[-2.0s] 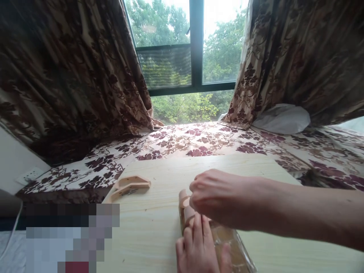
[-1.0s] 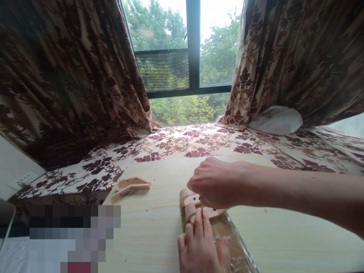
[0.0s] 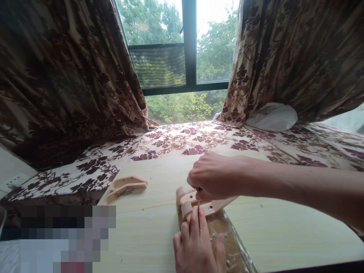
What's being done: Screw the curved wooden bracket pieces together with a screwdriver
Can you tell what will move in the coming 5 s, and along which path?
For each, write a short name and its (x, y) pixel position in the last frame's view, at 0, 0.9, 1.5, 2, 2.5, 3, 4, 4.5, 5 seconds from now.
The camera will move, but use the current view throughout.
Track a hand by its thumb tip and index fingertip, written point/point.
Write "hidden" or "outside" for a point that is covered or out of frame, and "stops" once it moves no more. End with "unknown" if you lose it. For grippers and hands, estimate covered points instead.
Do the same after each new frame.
red and black screwdriver: (198, 192) (199, 199) (202, 194) (197, 197) (197, 195) (198, 192) (197, 202) (198, 195) (199, 199)
right hand: (203, 190)/(206, 191) (201, 192)/(209, 193) (208, 190)/(208, 192) (201, 188)/(202, 190) (199, 190)/(204, 192) (198, 190)/(204, 191) (198, 197)/(202, 201) (204, 194)/(203, 195) (203, 193)/(208, 196)

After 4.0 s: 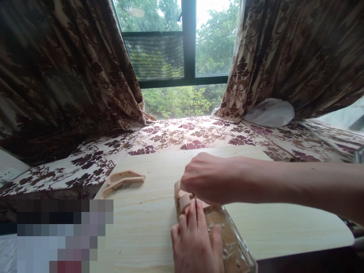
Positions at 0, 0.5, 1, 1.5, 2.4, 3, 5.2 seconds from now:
red and black screwdriver: (195, 196) (196, 189) (197, 193) (197, 191) (197, 193) (196, 189) (196, 181)
right hand: (196, 191)/(200, 195) (202, 187)/(202, 189) (202, 187)/(206, 189) (202, 190)/(205, 190) (203, 187)/(204, 191) (202, 186)/(205, 189) (191, 183)/(195, 183)

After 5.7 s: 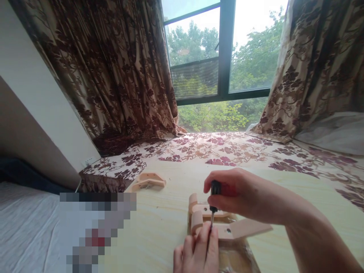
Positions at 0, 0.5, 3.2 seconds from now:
right hand: (210, 199)/(212, 200) (210, 206)/(209, 206) (202, 196)/(212, 197)

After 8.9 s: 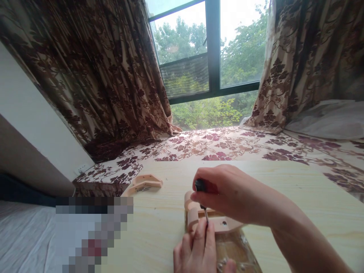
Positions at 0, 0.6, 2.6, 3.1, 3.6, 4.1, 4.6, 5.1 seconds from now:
right hand: (196, 196)/(207, 198) (189, 195)/(202, 195) (194, 195)/(207, 196) (198, 196)/(206, 195) (199, 199)/(206, 198) (199, 202)/(201, 202) (198, 197)/(200, 198) (199, 199)/(197, 198)

